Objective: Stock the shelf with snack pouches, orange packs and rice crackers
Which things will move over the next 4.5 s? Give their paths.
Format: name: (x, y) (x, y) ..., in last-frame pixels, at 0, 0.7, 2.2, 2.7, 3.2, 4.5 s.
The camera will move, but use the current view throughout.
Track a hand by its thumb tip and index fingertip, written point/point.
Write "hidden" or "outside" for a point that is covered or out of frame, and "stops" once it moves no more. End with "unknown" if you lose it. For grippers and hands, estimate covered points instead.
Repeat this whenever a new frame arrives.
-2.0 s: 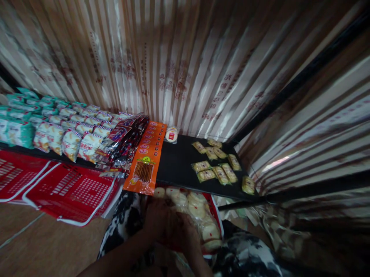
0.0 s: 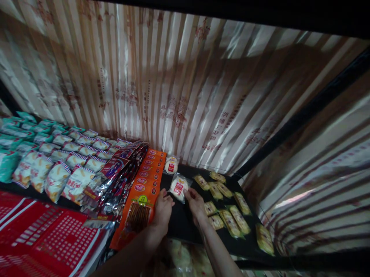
round white rice cracker pack with red label: (179, 188) (172, 173) stops
left hand: (170, 199)/(168, 190) (173, 184)/(172, 176) unknown
right hand: (185, 189)/(184, 189) (176, 174)/(175, 174) outside outside (182, 275)/(178, 270) (190, 237)/(186, 233)

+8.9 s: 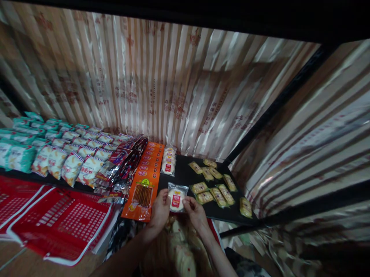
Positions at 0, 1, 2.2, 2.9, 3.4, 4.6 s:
round white rice cracker pack with red label: (176, 199) (169, 173) (169, 167) stops
left hand: (169, 197)/(170, 191) (168, 188)/(170, 177) (169, 181)/(170, 170) (171, 182)/(171, 174) (176, 242)/(181, 226) (168, 269)/(171, 250)
right hand: (184, 200)/(181, 201) (174, 173)/(173, 175) (175, 169)/(174, 168) (177, 176)/(178, 173) (182, 229)/(175, 223) (204, 231)/(201, 234)

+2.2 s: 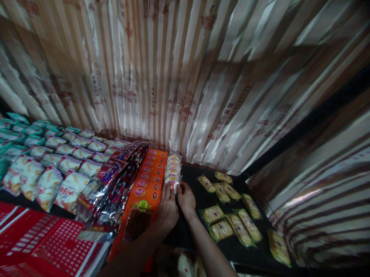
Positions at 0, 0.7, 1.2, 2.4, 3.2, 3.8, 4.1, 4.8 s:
round white rice cracker pack with red label: hidden hidden hidden hidden outside (187, 248) (180, 216) (171, 195)
left hand: (172, 203)/(173, 187) (175, 205)/(175, 193) outside/(189, 276) outside outside unknown
right hand: (180, 185)/(179, 184) (183, 198)/(183, 191) outside/(180, 267) outside outside (198, 248)/(198, 236) (187, 215)/(187, 210) (178, 193)/(178, 189)

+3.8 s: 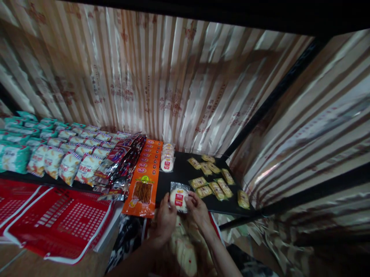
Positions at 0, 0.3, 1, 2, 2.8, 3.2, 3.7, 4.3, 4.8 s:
round white rice cracker pack with red label: (179, 199) (174, 182) (167, 171) (167, 171) (167, 171) (167, 171) (167, 171) (167, 171) hidden
round white rice cracker pack with red label: hidden hidden hidden hidden hidden (191, 225) (184, 211) (171, 182) (168, 176)
right hand: (186, 197)/(187, 194) (179, 180)/(180, 179) (173, 169)/(173, 168) (197, 235)/(192, 232) (203, 227)/(196, 224) (200, 222)/(196, 214) (191, 212)/(189, 210) (177, 181)/(176, 182) (175, 175)/(174, 175)

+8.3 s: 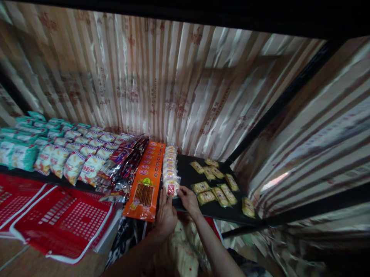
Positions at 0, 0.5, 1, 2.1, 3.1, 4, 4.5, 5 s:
round white rice cracker pack with red label: hidden hidden hidden hidden hidden (187, 244) (188, 236) (188, 226)
left hand: (170, 210)/(170, 193) (170, 209)/(169, 193) (168, 206)/(170, 191) (169, 200)/(169, 186) unknown
right hand: (178, 190)/(175, 189) (178, 188)/(176, 188) (175, 188)/(173, 184) (182, 171)/(179, 169) (191, 218)/(188, 214) (191, 239)/(191, 245) (196, 229)/(195, 229) (204, 229)/(200, 218)

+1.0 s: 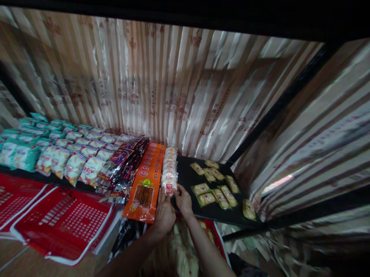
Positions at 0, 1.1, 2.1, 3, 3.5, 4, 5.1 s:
round white rice cracker pack with red label: hidden hidden hidden (187, 247) (188, 238) (188, 229) (179, 221)
right hand: (175, 189)/(173, 186) (182, 173)/(180, 171) (191, 220)/(188, 216) (191, 242)/(191, 248) (197, 231)/(195, 231) (204, 232)/(200, 220) (186, 227)/(186, 222)

